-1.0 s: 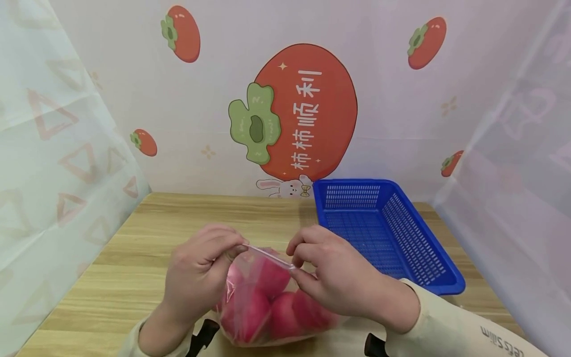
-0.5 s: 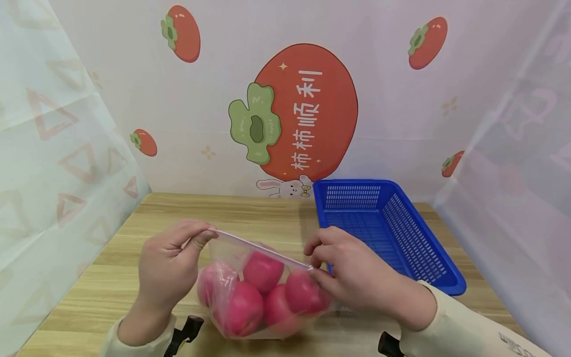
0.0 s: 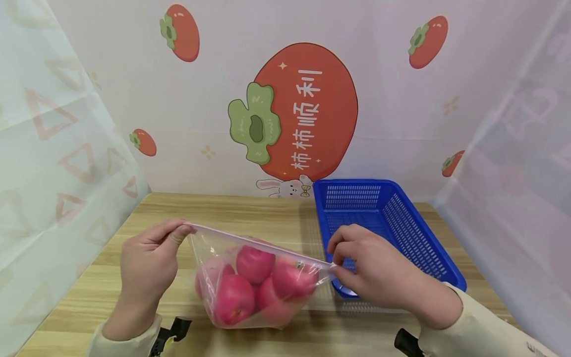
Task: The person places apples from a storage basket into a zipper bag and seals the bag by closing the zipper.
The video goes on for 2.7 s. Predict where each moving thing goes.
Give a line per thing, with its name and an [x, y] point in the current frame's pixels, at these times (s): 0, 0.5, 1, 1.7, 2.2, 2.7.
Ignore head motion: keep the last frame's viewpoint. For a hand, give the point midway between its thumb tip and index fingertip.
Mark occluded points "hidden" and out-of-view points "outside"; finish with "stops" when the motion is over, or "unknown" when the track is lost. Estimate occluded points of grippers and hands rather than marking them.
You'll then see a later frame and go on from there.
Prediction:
clear zipper bag of apples: [257, 281] [268, 262] [272, 240] [268, 275] [275, 265] [275, 252]
left hand: [191, 226] [207, 213] [216, 219] [233, 281] [249, 268] [252, 257]
right hand: [334, 274] [338, 234] [331, 246] [309, 343] [290, 307] [293, 292]

